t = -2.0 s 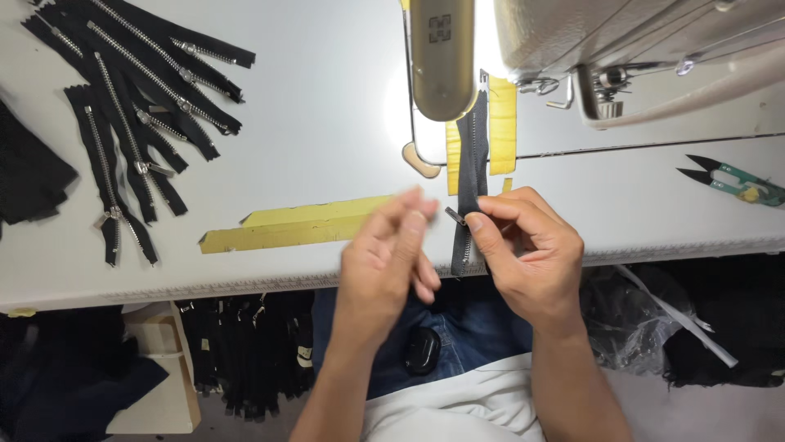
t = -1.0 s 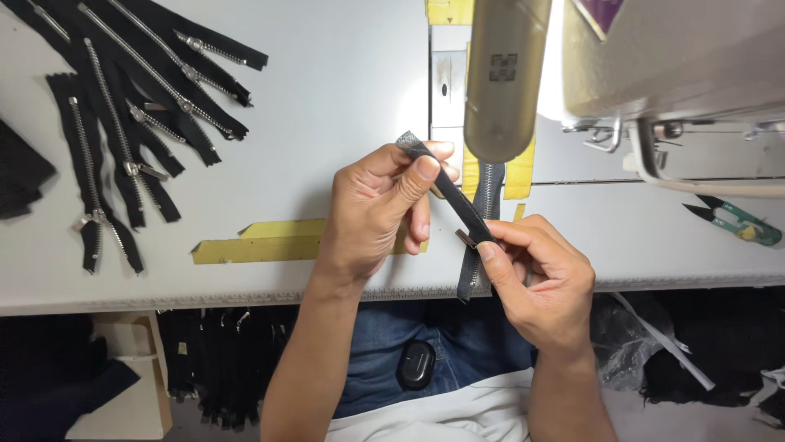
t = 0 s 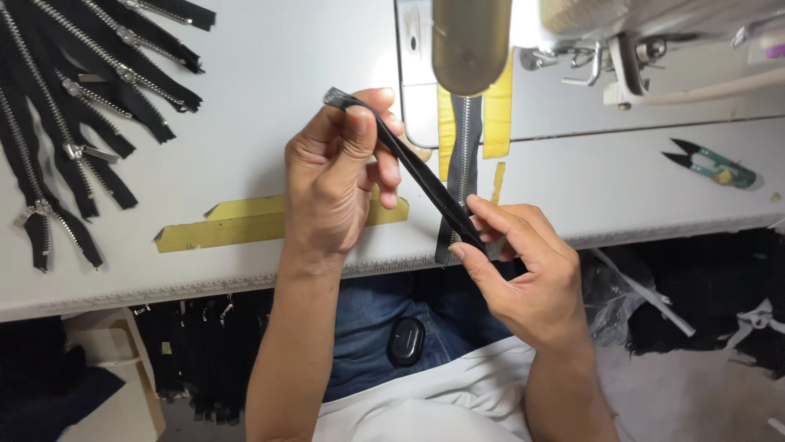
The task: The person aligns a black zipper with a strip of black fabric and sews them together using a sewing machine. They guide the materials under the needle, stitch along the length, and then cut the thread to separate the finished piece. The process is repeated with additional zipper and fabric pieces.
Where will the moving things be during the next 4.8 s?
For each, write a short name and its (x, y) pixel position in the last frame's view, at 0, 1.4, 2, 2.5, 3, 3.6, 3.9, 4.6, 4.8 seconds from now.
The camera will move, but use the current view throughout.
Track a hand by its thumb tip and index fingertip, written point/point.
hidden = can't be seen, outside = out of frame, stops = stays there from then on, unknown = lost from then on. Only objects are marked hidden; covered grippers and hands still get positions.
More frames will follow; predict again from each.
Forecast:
black zipper with metal teeth: (462, 172) (462, 172) (462, 172) (462, 172) (457, 194) (467, 184) (463, 177) stops
black fabric strip: (423, 178) (461, 162) (453, 162) (457, 158) (453, 160) (457, 159) (453, 157) (469, 174) (470, 170)
left hand: (364, 110)/(386, 95) (464, 85)/(473, 102) (467, 72)/(445, 105) (459, 81)/(448, 84) (411, 121)/(417, 144) (420, 125)/(429, 127) (430, 136)/(433, 138) (458, 115)/(447, 101) (433, 86)/(429, 70)
right hand: (460, 245)/(473, 201) (454, 197)/(478, 133) (477, 119)/(479, 105) (476, 101)/(480, 102) (465, 92)/(477, 85) (463, 89)/(476, 92) (457, 91)/(448, 77) (476, 113)/(471, 110) (485, 114)/(473, 103)

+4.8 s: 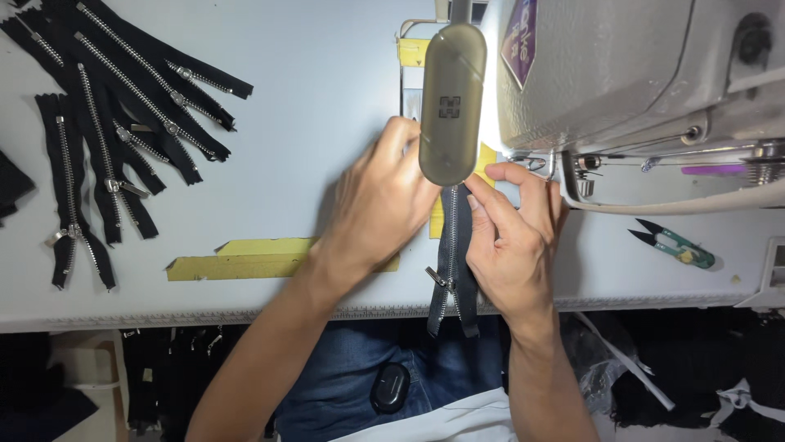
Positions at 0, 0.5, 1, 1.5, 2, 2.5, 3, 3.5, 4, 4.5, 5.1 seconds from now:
black zipper with metal teeth: (453, 239) (455, 239) (456, 233) (458, 218) (458, 214) (458, 212) (459, 210) (459, 210) (461, 204) stops
black fabric strip: (464, 236) (461, 233) (463, 229) (465, 216) (466, 211) (467, 211) (465, 210) (464, 209) (467, 203) (464, 198) (460, 197)
left hand: (436, 164)/(434, 151) (451, 212)/(454, 192) (451, 206)/(450, 190) (450, 189)/(441, 188) (457, 187)/(437, 184) (457, 184)/(442, 184) (452, 184)/(446, 174) (450, 183)/(449, 160) (452, 173)/(445, 159) (447, 177)/(442, 161) (445, 196)/(440, 179)
right hand: (479, 190)/(469, 179) (476, 191)/(464, 175) (474, 188)/(462, 170) (482, 184)/(462, 155) (490, 188)/(462, 151) (498, 185)/(466, 145) (499, 185)/(463, 153) (506, 188)/(467, 157) (502, 185)/(468, 159) (496, 206)/(478, 176) (456, 266)/(466, 244)

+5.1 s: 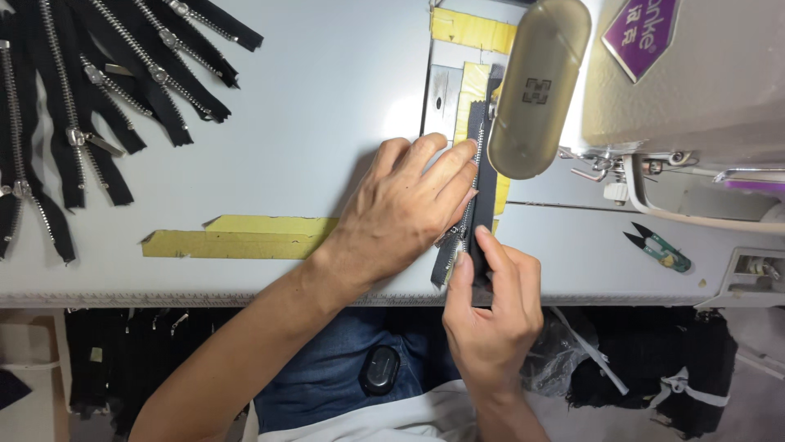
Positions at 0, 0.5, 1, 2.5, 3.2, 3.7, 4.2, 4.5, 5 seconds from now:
black zipper with metal teeth: (473, 190) (483, 205) (482, 202) (487, 199) (463, 202) (468, 203) (473, 204) (474, 194) (474, 179)
black fabric strip: (487, 184) (498, 203) (498, 202) (502, 207) (474, 197) (484, 208) (486, 211) (489, 200) (486, 186)
left hand: (471, 182)/(468, 164) (484, 215)/(481, 200) (483, 273)/(490, 252) (492, 227)/(488, 178) (449, 169)/(459, 150) (458, 166)/(453, 158) (459, 175)/(449, 166) (463, 157)/(452, 145) (458, 141)/(471, 106)
right hand: (473, 256)/(488, 234) (479, 269)/(489, 246) (488, 279)/(485, 264) (523, 193)/(496, 180) (478, 199)/(468, 180) (486, 196)/(470, 174) (491, 197)/(474, 177) (496, 185)/(476, 175) (495, 179)/(476, 154)

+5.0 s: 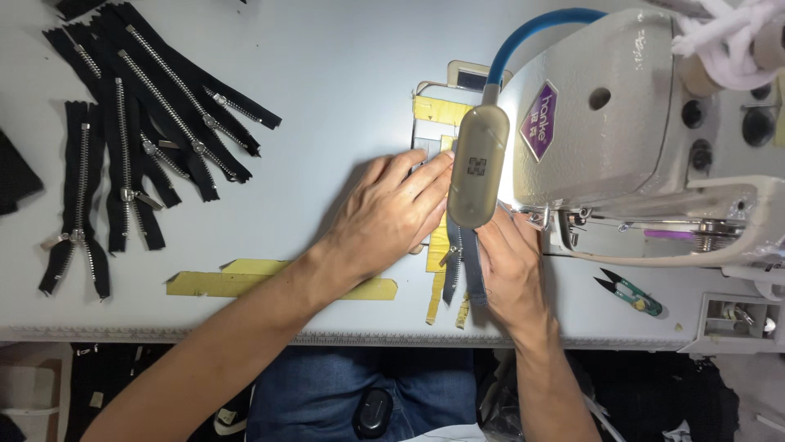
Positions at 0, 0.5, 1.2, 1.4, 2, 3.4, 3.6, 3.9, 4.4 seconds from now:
black zipper with metal teeth: (459, 227) (455, 222) (462, 229) (456, 232) (449, 237) (453, 220) (452, 224) (454, 232) (457, 247)
left hand: (444, 197)/(453, 169) (449, 238)/(441, 213) (464, 239)/(457, 264) (456, 239)/(440, 254) (432, 218)/(439, 226) (441, 216)/(455, 203) (437, 215)/(454, 206) (436, 212)/(458, 206) (445, 210)/(438, 197)
right hand: (478, 227)/(460, 207) (476, 266)/(488, 233) (479, 279)/(478, 255) (457, 276)/(475, 249) (448, 280)/(452, 259) (462, 253)/(460, 229) (462, 251)/(459, 230) (466, 248)/(461, 227) (472, 245)/(469, 228)

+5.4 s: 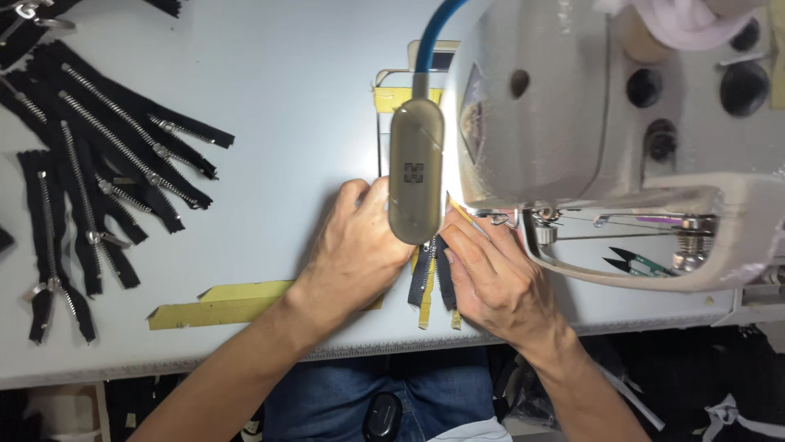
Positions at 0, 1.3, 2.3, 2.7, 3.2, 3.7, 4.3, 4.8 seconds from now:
black zipper with metal teeth: (429, 248) (426, 245) (429, 244) (418, 182) (428, 247) (434, 245) (431, 246) (422, 97)
black fabric strip: (440, 249) (435, 247) (436, 246) (425, 175) (434, 249) (440, 249) (437, 248) (429, 89)
left hand: (413, 224)/(412, 227) (413, 222)/(408, 219) (428, 238)/(413, 223) (415, 229)/(417, 207) (424, 236)/(414, 207) (426, 235)/(415, 221) (424, 236)/(415, 221) (420, 211)/(416, 187)
right hand: (451, 246)/(440, 227) (455, 236)/(446, 213) (439, 252)/(441, 239) (433, 250)/(428, 235) (448, 248)/(442, 230) (449, 245)/(444, 233) (454, 248)/(436, 227) (461, 235)/(450, 202)

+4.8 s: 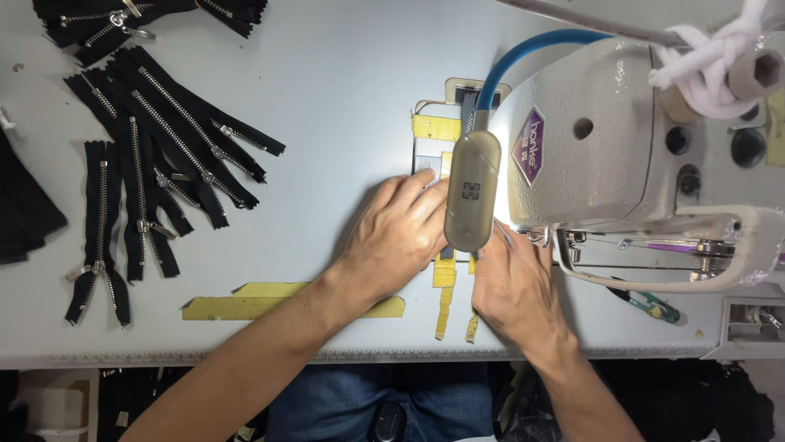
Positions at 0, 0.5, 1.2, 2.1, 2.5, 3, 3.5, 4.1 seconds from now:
black zipper with metal teeth: (466, 123) (453, 235) (451, 227) (430, 199) (440, 164) (444, 153) (439, 155) (430, 159)
black fabric strip: (473, 117) (465, 238) (467, 231) (472, 237) (474, 239) (472, 240) hidden hidden
left hand: (453, 223)/(451, 202) (443, 208)/(446, 197) (451, 174)/(456, 166) (445, 140)/(449, 150) unknown
right hand: (488, 248)/(481, 218) (465, 248)/(466, 227) (466, 254)/(465, 229) (491, 252)/(481, 277) (480, 254)/(473, 252) (480, 276)/(471, 244) (467, 271)/(469, 246) (482, 278)/(469, 256)

